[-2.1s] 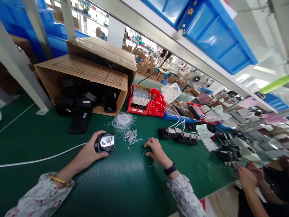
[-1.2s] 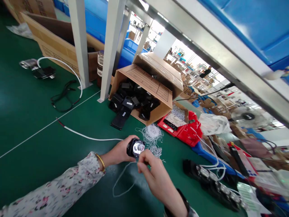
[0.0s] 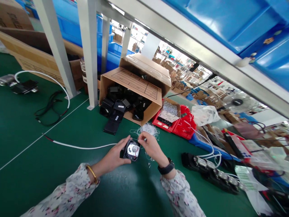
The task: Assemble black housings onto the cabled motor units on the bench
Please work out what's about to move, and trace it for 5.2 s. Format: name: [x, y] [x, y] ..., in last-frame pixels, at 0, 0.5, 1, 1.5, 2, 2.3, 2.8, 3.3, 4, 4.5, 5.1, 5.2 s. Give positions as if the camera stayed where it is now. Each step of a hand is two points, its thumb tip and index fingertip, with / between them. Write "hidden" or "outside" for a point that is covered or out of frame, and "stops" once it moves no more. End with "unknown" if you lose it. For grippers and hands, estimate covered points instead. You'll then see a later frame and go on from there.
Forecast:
left hand: [130, 161]/[131, 136] [128, 162]/[128, 142] [128, 162]/[127, 147] [128, 161]/[127, 147] [128, 162]/[131, 141] [128, 162]/[130, 141] [127, 161]/[131, 143] [127, 162]/[131, 144] [130, 142]/[133, 137] [128, 154]/[131, 135] [128, 156]/[131, 135] [128, 157]/[130, 135]
right hand: [140, 141]/[140, 142] [132, 141]/[130, 142] [131, 140]/[132, 143] [131, 140]/[132, 143] [134, 140]/[136, 145] [135, 142]/[134, 145] [133, 140]/[132, 144] [140, 146]/[135, 145] [141, 148]/[140, 142] [138, 158]/[141, 141] [141, 128]/[140, 121] [137, 122]/[135, 116]

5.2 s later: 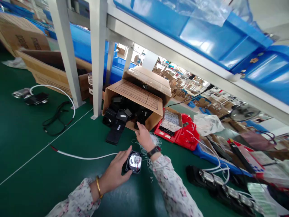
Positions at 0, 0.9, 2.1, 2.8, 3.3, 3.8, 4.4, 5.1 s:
black motor unit with white cable: [134, 162] [132, 162] [132, 166] [126, 172] [124, 174] [124, 173] [137, 194] [149, 182]
black housing cover: [139, 123] [182, 203] [136, 159] [127, 167] [125, 168] [125, 168] [135, 206] [149, 193]
left hand: [129, 170]/[132, 146] [132, 169]/[132, 146] [138, 172]/[142, 150] [124, 164]/[127, 157] [121, 168]/[125, 157] [121, 172]/[124, 159] [138, 208]/[142, 183] [147, 164]/[149, 165]
right hand: [138, 132]/[137, 126] [184, 210]/[190, 193] [143, 165]/[137, 161] [126, 180]/[131, 166] [122, 184]/[131, 165] [123, 184]/[131, 165] [163, 191]/[160, 182] [168, 177]/[168, 178]

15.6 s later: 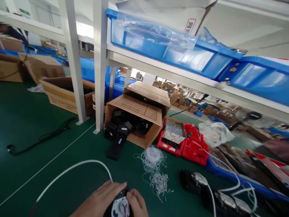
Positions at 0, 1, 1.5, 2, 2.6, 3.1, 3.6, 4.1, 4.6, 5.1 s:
black motor unit with white cable: [120, 206] [119, 197] [119, 195] [119, 195] [139, 192] [138, 188] [136, 185] [135, 186] [137, 187] [138, 187]
thin white gasket ring: hidden [153, 150] [167, 142] outside outside outside [171, 182] [132, 187] [139, 186] [139, 186]
left hand: outside/[125, 185] [116, 215]/[117, 172] [117, 208]/[117, 174] [120, 207]/[118, 178] [140, 210]/[138, 177] [139, 205]/[140, 173] [137, 208]/[140, 173] [138, 210]/[139, 174] [138, 209]/[139, 172] [136, 203]/[131, 167]
right hand: [127, 188]/[128, 201] [157, 137]/[157, 139] [169, 130]/[171, 133] outside/[181, 213] outside outside/[173, 212] [181, 193]/[182, 199] [140, 190]/[140, 193] [146, 176]/[146, 178] [139, 172]/[135, 169]

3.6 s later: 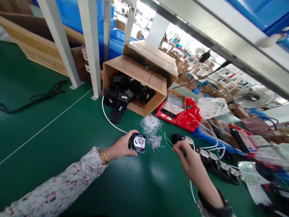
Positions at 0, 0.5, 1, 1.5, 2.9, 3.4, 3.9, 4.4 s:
thin white gasket ring: [168, 142] [135, 144] [140, 144] [139, 143] [139, 145] [139, 146] [139, 146] hidden
left hand: [138, 157]/[141, 135] [139, 158]/[140, 135] [139, 157]/[140, 134] [137, 154]/[132, 130] [136, 156]/[137, 136] [135, 156]/[136, 141] [134, 155]/[137, 135] [134, 156]/[138, 136]
right hand: [176, 149]/[176, 153] [142, 146]/[142, 148] [146, 137]/[147, 138] [140, 134]/[137, 132] [136, 134]/[140, 136] [139, 135]/[140, 137] [142, 135]/[141, 138] [146, 136]/[141, 138]

